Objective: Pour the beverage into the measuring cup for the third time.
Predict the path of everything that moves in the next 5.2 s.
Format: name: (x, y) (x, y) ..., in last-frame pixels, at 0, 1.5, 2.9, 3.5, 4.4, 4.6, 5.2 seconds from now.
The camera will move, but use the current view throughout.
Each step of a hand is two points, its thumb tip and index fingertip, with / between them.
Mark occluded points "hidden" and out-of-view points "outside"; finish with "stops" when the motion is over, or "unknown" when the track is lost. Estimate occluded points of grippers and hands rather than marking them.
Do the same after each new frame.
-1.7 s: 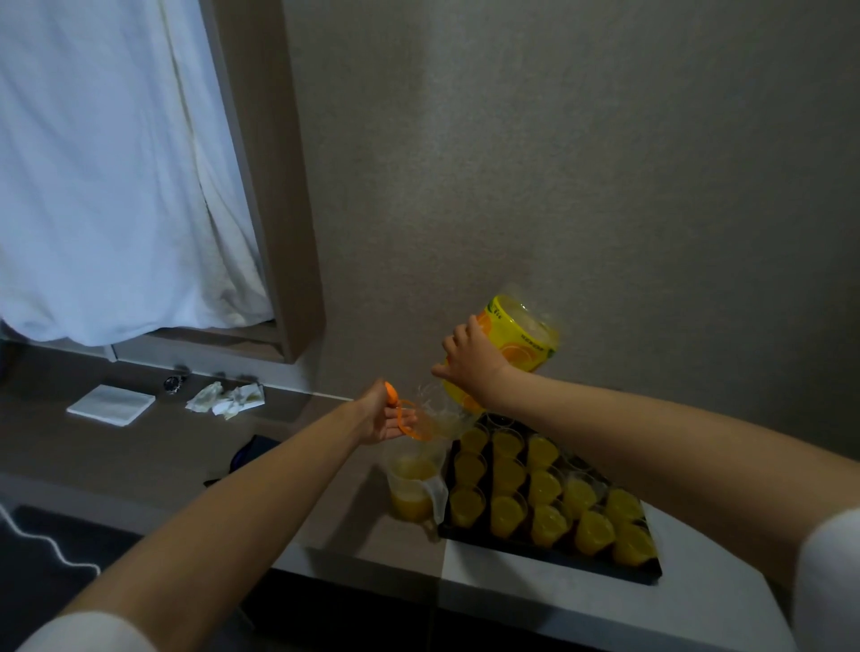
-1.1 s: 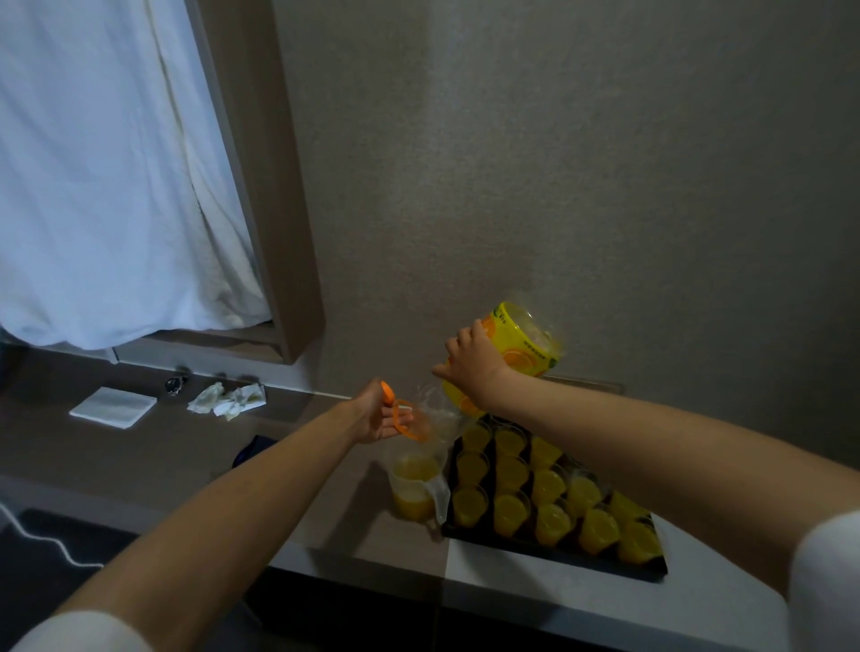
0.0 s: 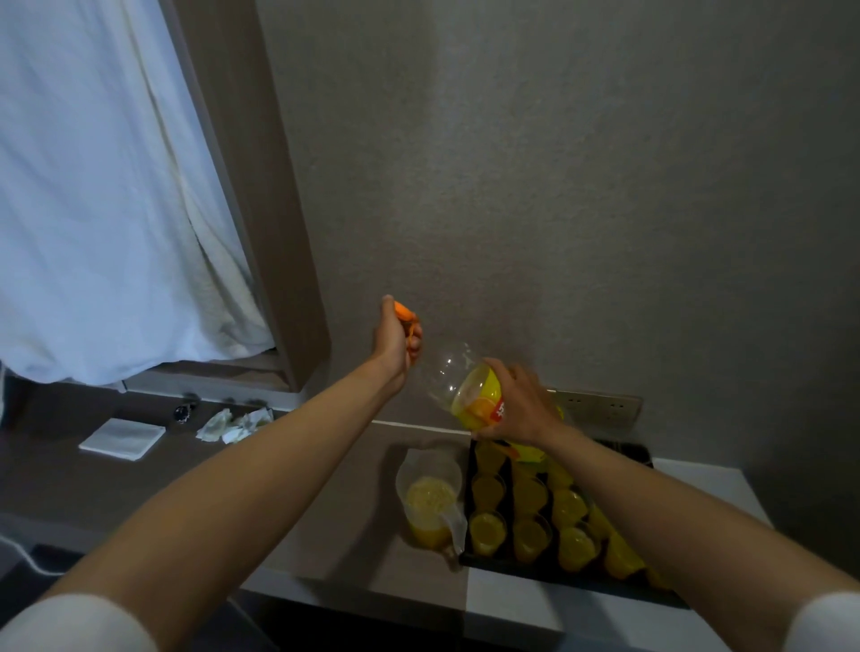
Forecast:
large juice bottle with yellow label: (484, 395) (435, 415) stops
orange bottle cap: (403, 313) (430, 337) (441, 363) stops
clear measuring cup with handle: (430, 500) (430, 500) (430, 500) (430, 500) (439, 504) (436, 507) (419, 480)
left hand: (387, 299)/(412, 323) (434, 339)/(425, 346) (442, 357)/(437, 359) (429, 373)/(447, 346) (416, 526)/(461, 453) (415, 523)/(458, 453) (417, 492)/(438, 423)
right hand: (470, 441)/(486, 360) (412, 406)/(431, 391) (411, 402)/(440, 390) (418, 423)/(470, 369) (440, 498)/(445, 495) (436, 522)/(448, 493) (445, 489)/(447, 493)

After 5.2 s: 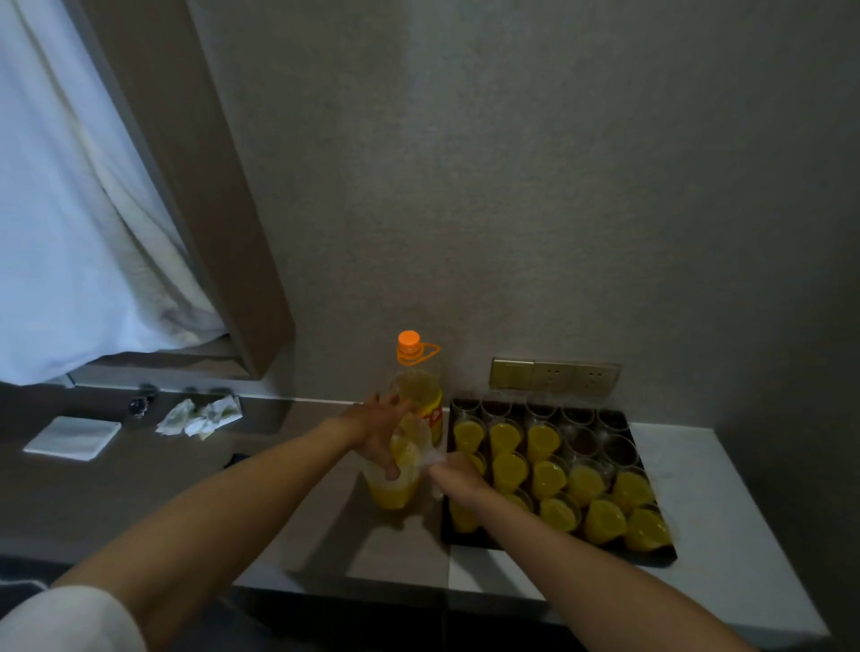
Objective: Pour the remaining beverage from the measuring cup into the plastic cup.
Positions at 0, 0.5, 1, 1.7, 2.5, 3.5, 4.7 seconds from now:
clear measuring cup with handle: (396, 461) (428, 418) (508, 372) (614, 376) (666, 378) (677, 395) (611, 366)
small clear plastic cup: (582, 445) (582, 445) (582, 445) (582, 445) (587, 443) (594, 402) (522, 363)
left hand: (393, 477)/(413, 404) (437, 425)/(448, 351) (512, 387)/(518, 304) (560, 420)/(563, 403) (576, 455)/(594, 426) (603, 418)/(595, 382) (541, 373)/(513, 341)
right hand: (423, 472)/(425, 476) (461, 388)/(465, 413) (554, 352)/(550, 364) (673, 365)/(667, 370) (726, 373)/(731, 386) (737, 386)/(749, 404) (645, 308)/(664, 328)

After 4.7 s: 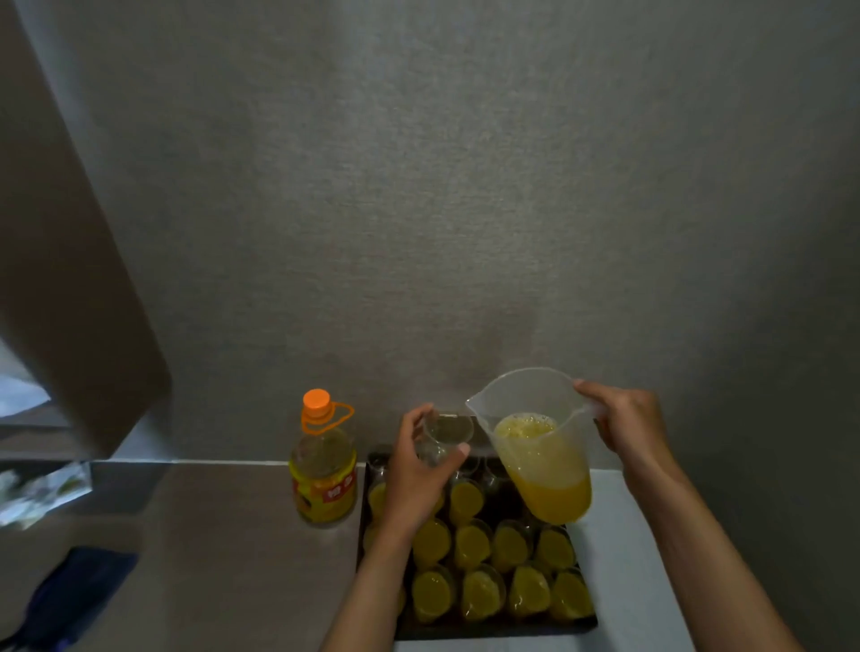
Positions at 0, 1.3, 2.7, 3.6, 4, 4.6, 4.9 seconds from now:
clear measuring cup with handle: (539, 444) (565, 442) (571, 436) stops
small clear plastic cup: (445, 436) (460, 452) (457, 456) (457, 462) stops
left hand: (466, 448)/(436, 408) (485, 460)/(454, 419) (479, 470)/(451, 431) (479, 477)/(451, 438) stops
right hand: (573, 382)/(592, 409) (567, 364)/(598, 389) (561, 357)/(593, 380) (567, 360)/(598, 389) (566, 359)/(598, 385) (562, 357)/(592, 373) (559, 358)/(588, 374)

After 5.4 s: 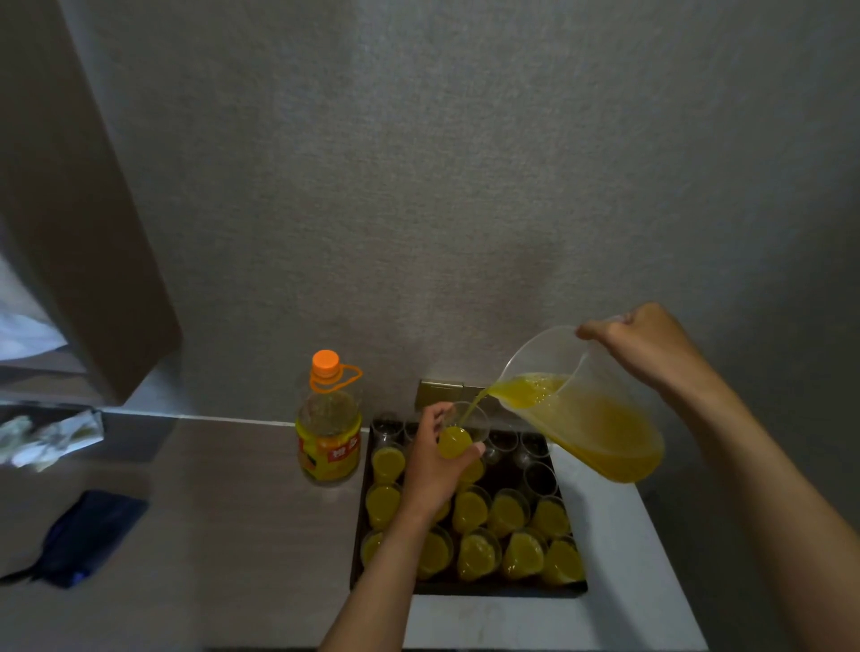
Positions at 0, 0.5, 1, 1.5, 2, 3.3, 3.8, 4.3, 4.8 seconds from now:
small clear plastic cup: (461, 429) (462, 429) (457, 429) (460, 429) (459, 431) (463, 427) (473, 427) (485, 431) (495, 428)
left hand: (481, 448)/(457, 410) (482, 448)/(455, 407) (478, 445)/(452, 405) (479, 449)/(454, 410) (480, 450)/(451, 410) (483, 444)/(457, 407) (494, 445)/(466, 409) (505, 448)/(478, 411) (516, 439)/(479, 398)
right hand: (572, 327)/(603, 349) (569, 328)/(600, 357) (567, 328)/(594, 352) (566, 327)/(600, 352) (565, 328)/(597, 356) (566, 330)/(598, 346) (571, 336)/(605, 352) (590, 353)/(624, 374) (626, 375)/(624, 412)

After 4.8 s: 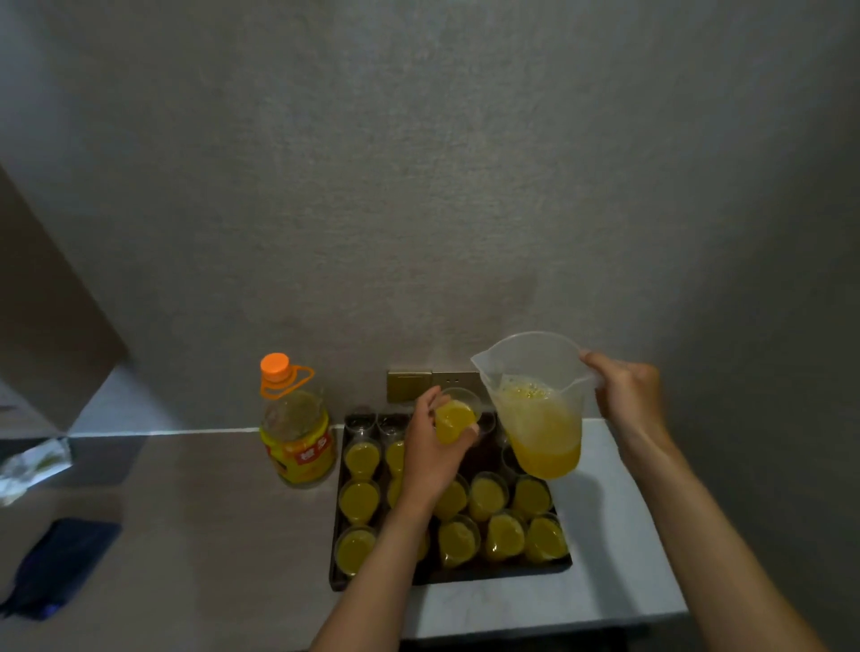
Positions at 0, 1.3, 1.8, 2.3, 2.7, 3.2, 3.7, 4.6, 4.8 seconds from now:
clear measuring cup with handle: (537, 402) (601, 405) (610, 411) (616, 419) (619, 425) (623, 433) (632, 439) (625, 437) (610, 436)
small clear plastic cup: (456, 415) (491, 433) (483, 453) (482, 457) (486, 458) hidden hidden (483, 456) (483, 456)
small clear plastic cup: (516, 461) (516, 461) (516, 461) (516, 461) (516, 461) (516, 461) (520, 461) (528, 431) (518, 417)
left hand: (477, 426)/(438, 386) (499, 456)/(491, 419) (500, 472)/(485, 428) (500, 471)/(477, 419) (504, 471)/(480, 421) (505, 473)/(535, 442) (510, 474)/(529, 439) (547, 454)/(530, 409) (539, 435)/(506, 388)
right hand: (577, 349)/(581, 387) (643, 390)/(649, 420) (652, 396)/(660, 423) (659, 406)/(656, 428) (668, 409)/(651, 430) (667, 415)/(655, 443) (677, 422)/(661, 441) (666, 416)/(658, 449) (650, 413)/(655, 439)

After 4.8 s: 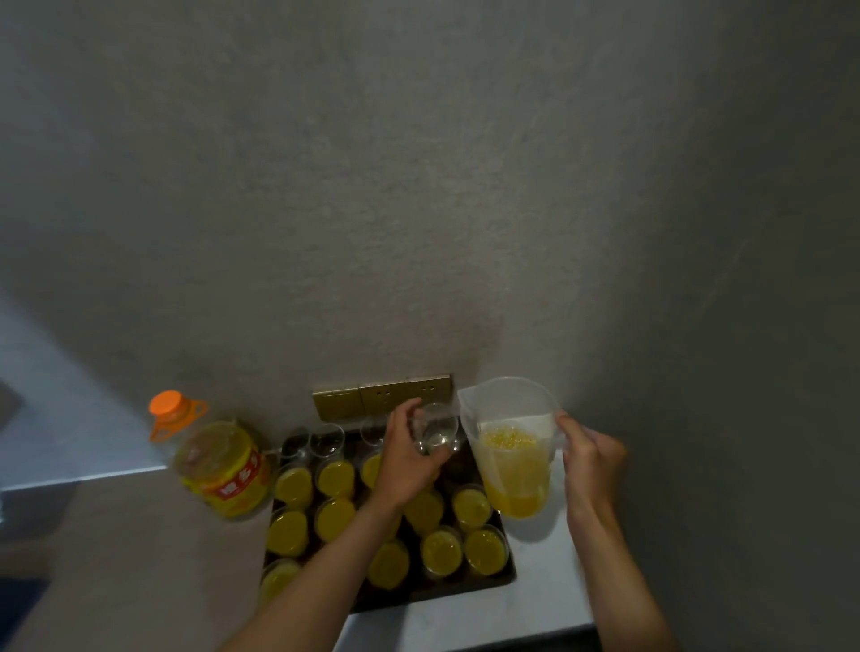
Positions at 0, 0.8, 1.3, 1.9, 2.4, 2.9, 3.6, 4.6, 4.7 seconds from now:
clear measuring cup with handle: (512, 445) (388, 459) (360, 450) (355, 439) (353, 437) (355, 432) (357, 426) stops
small clear plastic cup: (435, 429) (315, 447) (295, 451) (297, 449) (295, 452) (300, 454) (309, 457) stops
left hand: (456, 446)/(422, 399) (335, 463)/(296, 423) (311, 462)/(274, 424) (313, 465)/(282, 426) (310, 465)/(280, 426) (313, 467)/(284, 430) (320, 470)/(291, 434) stops
right hand: (556, 415)/(554, 446) (415, 389)/(438, 434) (365, 372)/(389, 408) (346, 362)/(369, 388) (339, 360)/(360, 381) (342, 351)/(367, 373) stops

